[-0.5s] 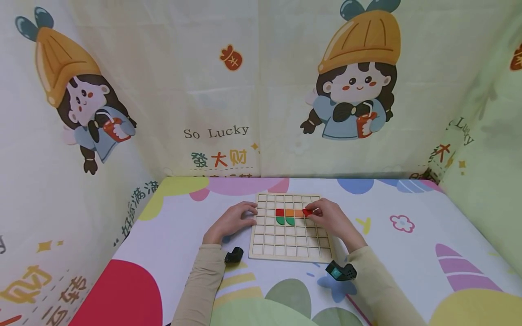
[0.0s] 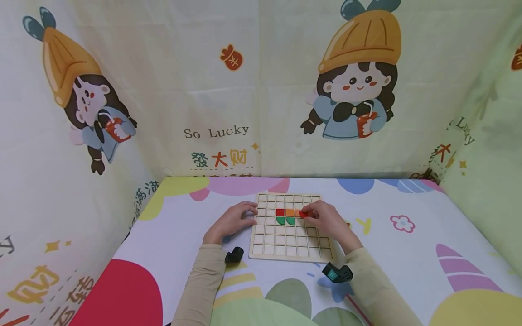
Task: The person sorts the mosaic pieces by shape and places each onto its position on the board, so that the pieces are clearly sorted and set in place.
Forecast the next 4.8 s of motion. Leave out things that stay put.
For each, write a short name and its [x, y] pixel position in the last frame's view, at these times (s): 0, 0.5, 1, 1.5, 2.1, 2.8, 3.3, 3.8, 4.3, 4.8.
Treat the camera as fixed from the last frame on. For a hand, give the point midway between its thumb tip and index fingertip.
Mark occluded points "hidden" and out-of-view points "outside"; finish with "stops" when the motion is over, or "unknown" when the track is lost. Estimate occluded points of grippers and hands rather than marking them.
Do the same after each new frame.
right hand: [303, 218] [300, 220] [300, 223] [300, 223] [300, 224] [311, 219] [332, 215] [345, 218] [346, 226] [342, 227]

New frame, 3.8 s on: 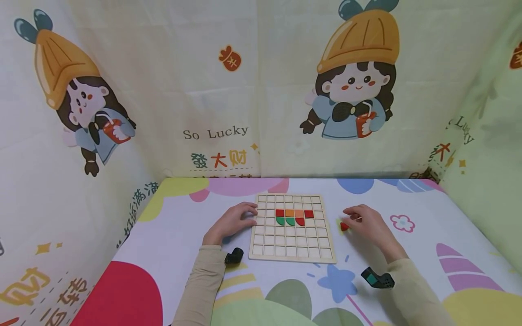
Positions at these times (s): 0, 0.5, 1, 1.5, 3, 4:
red quarter-circle mosaic piece: [344, 226] [344, 226] [344, 224] [341, 223] [322, 219] hidden
right hand: [345, 218] [346, 225] [341, 227] [343, 226] [322, 222] unknown

